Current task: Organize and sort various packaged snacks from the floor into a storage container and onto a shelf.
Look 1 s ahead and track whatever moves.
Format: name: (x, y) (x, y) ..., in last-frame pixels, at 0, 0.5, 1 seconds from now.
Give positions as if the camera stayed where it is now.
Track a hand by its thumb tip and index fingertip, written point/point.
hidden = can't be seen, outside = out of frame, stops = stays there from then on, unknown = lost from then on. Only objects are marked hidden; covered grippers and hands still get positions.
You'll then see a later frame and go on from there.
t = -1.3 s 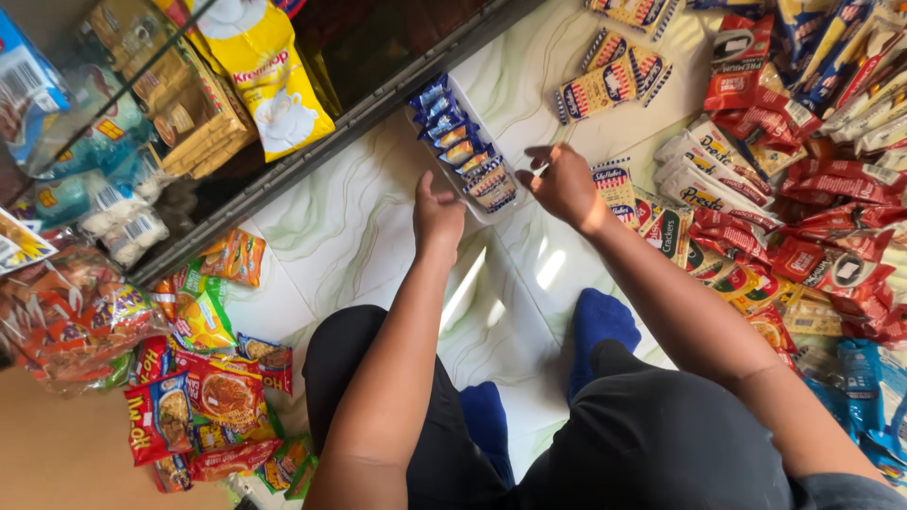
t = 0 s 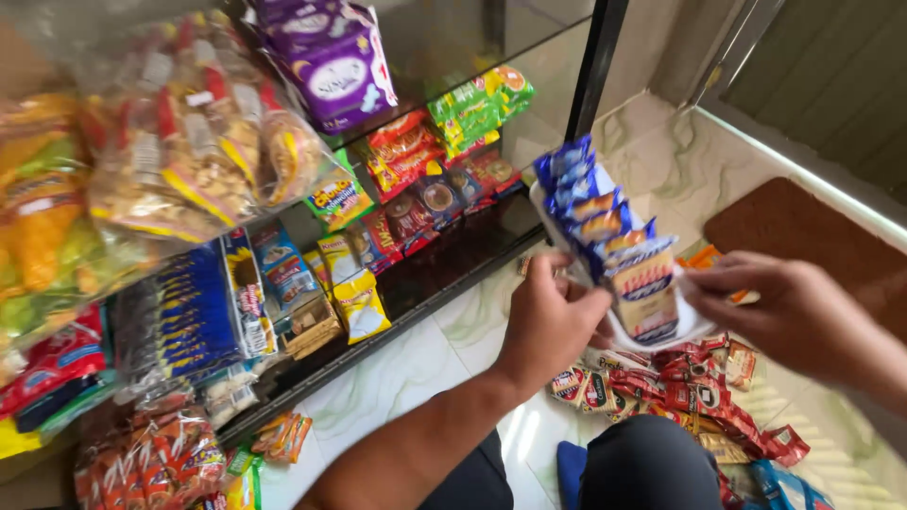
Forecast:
white plastic bin of snack packets: (612, 252) outside outside
left hand: (605, 291)/(576, 264) outside outside

